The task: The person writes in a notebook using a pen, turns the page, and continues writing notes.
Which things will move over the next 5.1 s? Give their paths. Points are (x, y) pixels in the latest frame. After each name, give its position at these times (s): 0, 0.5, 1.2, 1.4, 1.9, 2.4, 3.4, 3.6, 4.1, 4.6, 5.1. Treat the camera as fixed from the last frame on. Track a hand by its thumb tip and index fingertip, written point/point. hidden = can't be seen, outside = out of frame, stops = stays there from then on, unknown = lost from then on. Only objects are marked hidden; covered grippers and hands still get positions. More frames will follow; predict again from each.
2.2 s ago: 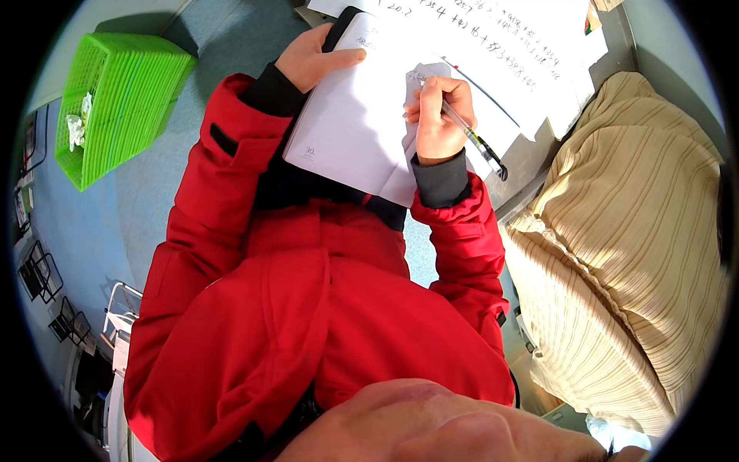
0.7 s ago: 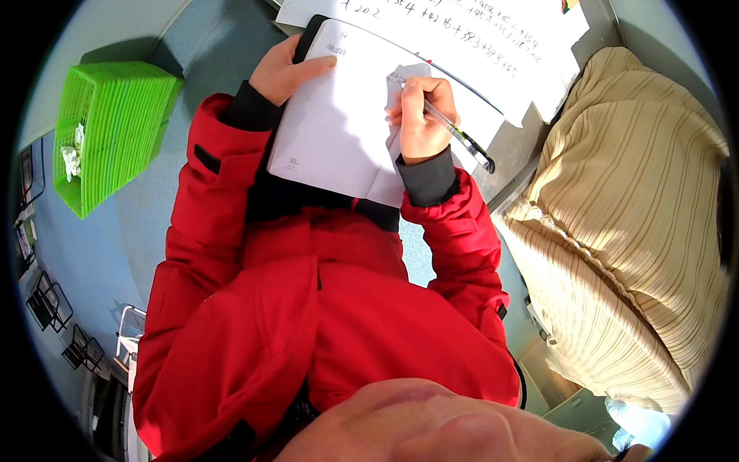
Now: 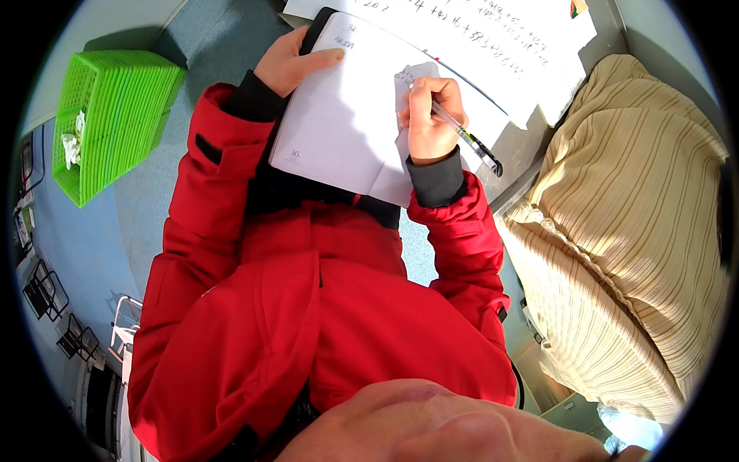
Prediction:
open notebook with black cover: (387, 115) (386, 116) (386, 115) (386, 115) (386, 116) (387, 115) (391, 119) (384, 112) (377, 104) (378, 103) (387, 109)
clear pen with black cap: (460, 129) (462, 133) (464, 133) (464, 133) (466, 133) (470, 135) (472, 131) (467, 132) (416, 101) stops
right hand: (418, 84)/(419, 91) (419, 86)/(420, 95) (423, 84)/(423, 94) (425, 85)/(424, 94) (430, 85)/(427, 95) (436, 86)/(432, 91) (439, 85)/(431, 95) (437, 84)/(431, 84) (359, 60)/(365, 69) stops

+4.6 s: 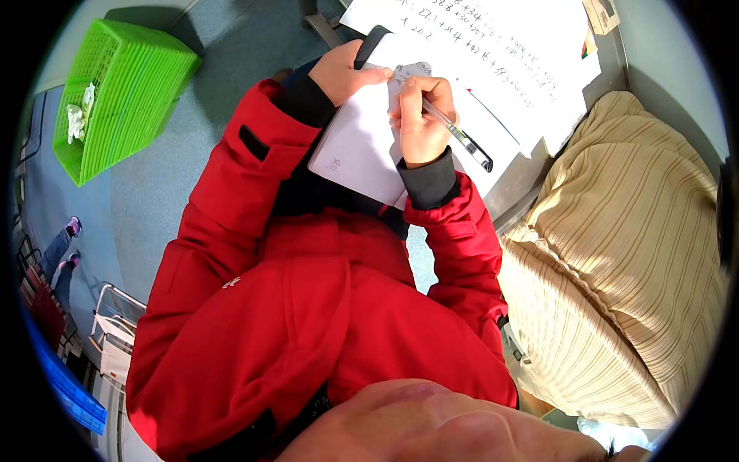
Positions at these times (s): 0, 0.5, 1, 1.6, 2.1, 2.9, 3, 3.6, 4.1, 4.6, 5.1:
clear pen with black cap: (453, 128) (449, 127) (451, 129) (455, 131) (458, 134) (454, 134) (454, 134) (463, 141) stops
right hand: (409, 82)/(410, 91) (409, 84)/(413, 94) (408, 85)/(411, 94) (415, 85)/(414, 94) (418, 86)/(417, 95) (416, 88)/(417, 99) (416, 89)/(418, 100) (424, 93)/(422, 100) (420, 91)/(421, 98) (424, 90)/(423, 99) (425, 94)/(424, 102)

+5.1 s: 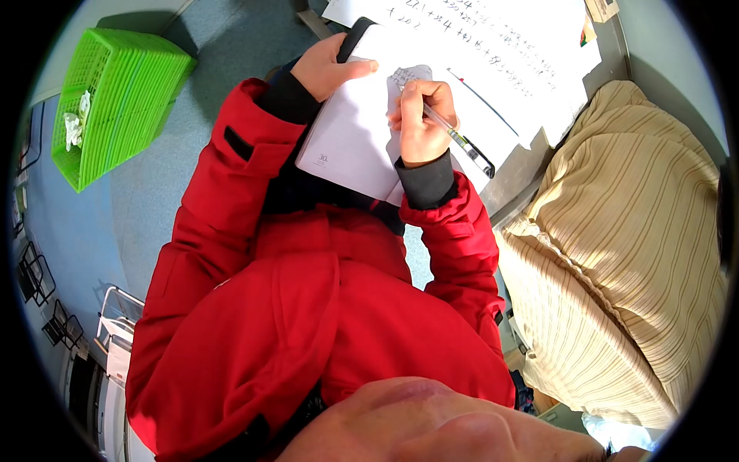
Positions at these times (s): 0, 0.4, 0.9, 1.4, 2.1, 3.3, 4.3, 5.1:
clear pen with black cap: (454, 134) (457, 132) (460, 133) (458, 134) (454, 137) (457, 139) (460, 141) (465, 145)
right hand: (413, 86)/(413, 93) (416, 83)/(415, 92) (415, 86)/(415, 95) (417, 85)/(417, 94) (418, 89)/(418, 95) (418, 92)/(418, 100) (424, 92)/(422, 100) (430, 97)/(427, 104)

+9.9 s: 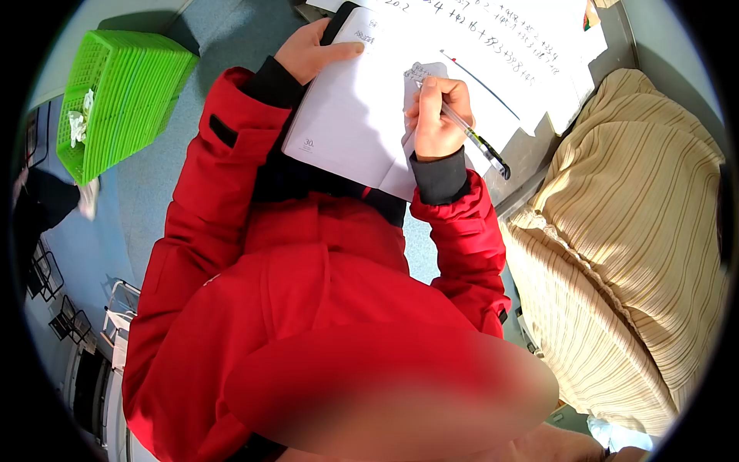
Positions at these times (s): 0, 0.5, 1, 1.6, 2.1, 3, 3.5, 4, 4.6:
clear pen with black cap: (469, 132) (467, 129) (469, 130) (473, 134) (473, 136) (473, 135) (475, 138) (478, 139) (541, 390)
right hand: (427, 82)/(426, 90) (429, 79)/(427, 89) (431, 82)/(429, 92) (436, 83)/(432, 93) (438, 86)/(435, 93) (436, 89)/(432, 96) (440, 90)/(436, 97) (442, 91)/(439, 97) (553, 408)/(548, 424)

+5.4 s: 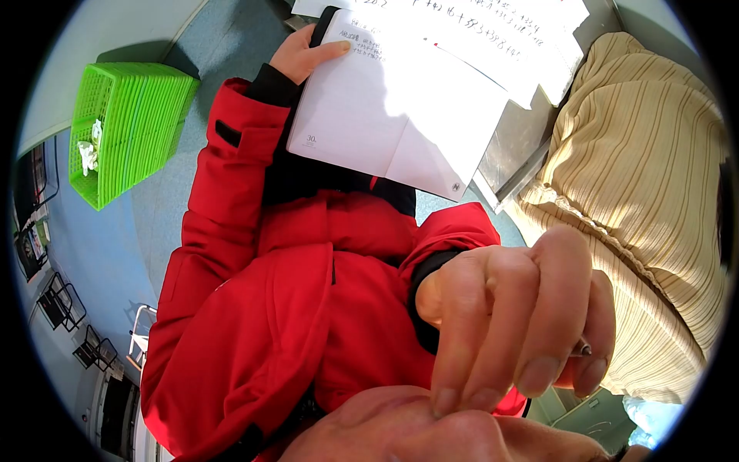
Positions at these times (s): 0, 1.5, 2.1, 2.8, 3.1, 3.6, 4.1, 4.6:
open notebook with black cover: (398, 105) (409, 93) (406, 95) (410, 97) (409, 100) (409, 102) (413, 101) (419, 103)
clear pen with black cap: (580, 348) (387, 139) (389, 144) (392, 139) (393, 140) (399, 144) (393, 143) (401, 151)
left hand: (346, 48)/(342, 37) outside outside (425, 1)/outside (427, 2)/outside (447, 4)/outside (447, 11)/outside (464, 21)/(475, 4)
right hand: (585, 374)/(568, 390) (350, 105)/(351, 88) (353, 104)/(357, 92) (359, 99)/(364, 89) (359, 98)/(364, 89) (371, 99)/(376, 92) (367, 101)/(374, 94) (376, 103)/(384, 99)

